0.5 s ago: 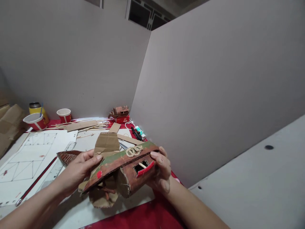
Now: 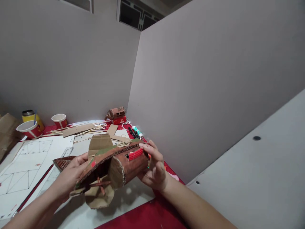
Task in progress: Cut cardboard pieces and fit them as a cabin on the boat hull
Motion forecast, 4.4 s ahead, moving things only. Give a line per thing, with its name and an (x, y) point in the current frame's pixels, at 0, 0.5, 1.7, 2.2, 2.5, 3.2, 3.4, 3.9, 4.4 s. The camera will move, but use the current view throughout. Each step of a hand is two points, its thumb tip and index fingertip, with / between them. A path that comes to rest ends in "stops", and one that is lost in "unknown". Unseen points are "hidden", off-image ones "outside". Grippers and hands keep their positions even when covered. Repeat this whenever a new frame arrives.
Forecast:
painted model boat with red deck: hidden (128, 140) (122, 147) (128, 153) (132, 157) stops
creased cardboard cabin piece: (100, 153) hidden (105, 150) (130, 140) (129, 140) (122, 147) (121, 147) (121, 148) (120, 151)

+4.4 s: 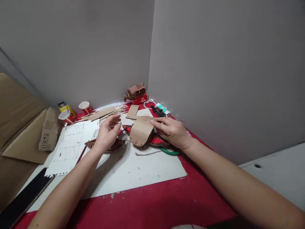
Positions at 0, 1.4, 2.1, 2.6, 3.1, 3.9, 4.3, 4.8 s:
painted model boat with red deck: (152, 138) (152, 138) (152, 138) (152, 138) (149, 134) (148, 105) (143, 105) (139, 107)
creased cardboard cabin piece: (142, 130) (144, 130) (143, 129) (152, 110) (124, 111) (91, 105) (87, 104) (88, 104)
green and orange scissors: (168, 150) (168, 150) (168, 150) (168, 150) (168, 150) (168, 150) (168, 150) (156, 136)
left hand: (121, 124)/(122, 118) (137, 135)/(136, 122) (139, 134)/(137, 121) (135, 116)/(133, 108) (128, 115)/(125, 115) (92, 109)/(93, 111) (90, 108)/(90, 110) (88, 109)/(91, 110)
right hand: (156, 127)/(148, 124) (157, 126)/(150, 124) (157, 127)/(149, 123) (170, 114)/(163, 115) (150, 130)/(146, 116) (150, 110)/(152, 91) (148, 107)/(148, 95) (166, 143)/(166, 143)

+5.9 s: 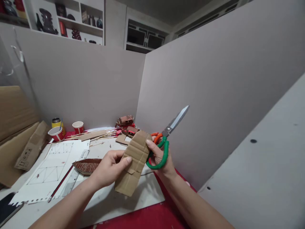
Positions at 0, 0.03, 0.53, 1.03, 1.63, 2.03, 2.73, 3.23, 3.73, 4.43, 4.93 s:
creased cardboard cabin piece: (133, 163) (133, 163) (119, 178) (111, 175) (113, 176) (113, 176) (115, 181) (113, 196) (125, 161) (100, 139) (100, 141)
green and orange scissors: (163, 137) (163, 137) (150, 153) (145, 171) (145, 173) (146, 175) (146, 177) (162, 166) (175, 153) (149, 171) (148, 174)
left hand: (135, 159)/(137, 163) (135, 159)/(138, 162) (127, 147)/(129, 147) (121, 145)/(123, 142) (124, 148)/(127, 145) (125, 148)/(127, 146) (129, 152)/(129, 152) (138, 168)/(137, 172) (136, 161)/(136, 167) (122, 144)/(124, 148) (124, 149)/(124, 152)
right hand: (147, 140)/(148, 143) (148, 140)/(148, 144) (138, 156)/(141, 158) (137, 179)/(134, 169) (138, 182)/(137, 176) (139, 181)/(142, 180) (140, 183)/(144, 184) (150, 173)/(151, 177) (155, 156)/(155, 159) (142, 177)/(139, 171) (143, 184)/(137, 173)

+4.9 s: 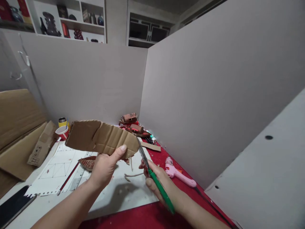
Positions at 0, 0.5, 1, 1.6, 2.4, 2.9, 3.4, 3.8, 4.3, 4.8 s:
creased cardboard cabin piece: (102, 139) (101, 141) (111, 145) (117, 148) (113, 142) (137, 162) (138, 185) (116, 166) (115, 172) (114, 171)
green and orange scissors: (150, 172) (148, 175) (154, 178) (153, 182) (160, 185) (187, 154) (162, 152) (149, 163) (143, 171) (144, 171)
left hand: (125, 147)/(126, 150) (126, 147)/(127, 151) (133, 154)/(133, 162) (133, 153)/(130, 145) (131, 145)/(129, 146) (146, 175)/(147, 160) (139, 155)/(143, 153) (117, 137)/(119, 136) (123, 145)/(126, 143) (124, 145)/(127, 145)
right hand: (145, 181)/(139, 171) (143, 181)/(140, 182) (148, 185)/(147, 186) (147, 188)/(147, 188) (154, 190)/(155, 197) (163, 156)/(164, 155) (144, 157)/(149, 158) (144, 172)/(137, 162) (139, 182)/(135, 171) (139, 179)/(138, 178)

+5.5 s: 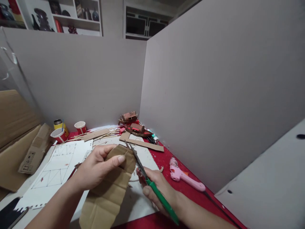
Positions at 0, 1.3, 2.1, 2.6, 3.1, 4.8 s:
creased cardboard cabin piece: (110, 188) (115, 149) (95, 140) (97, 139) (98, 139) hidden
green and orange scissors: (149, 181) (162, 166) (146, 176) (145, 174) (146, 174) (150, 152)
left hand: (126, 156)/(128, 161) (134, 154)/(134, 152) (121, 144)/(117, 139) unknown
right hand: (142, 191)/(141, 187) (145, 168)/(146, 174) (142, 186)/(138, 180) (140, 180)/(142, 183) (141, 179)/(140, 187) (152, 157)/(155, 156)

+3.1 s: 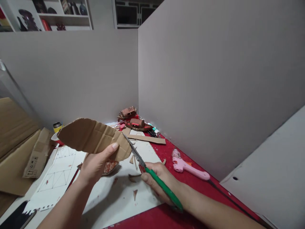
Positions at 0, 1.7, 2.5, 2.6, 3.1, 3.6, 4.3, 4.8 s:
creased cardboard cabin piece: (94, 139) hidden outside outside (10, 157) hidden (53, 175) (94, 220)
green and orange scissors: (147, 169) (151, 147) (156, 146) stops
right hand: (140, 176)/(141, 183) (153, 151)/(157, 150) (124, 153)/(126, 143) (123, 153)/(124, 144) (126, 192)/(123, 173) unknown

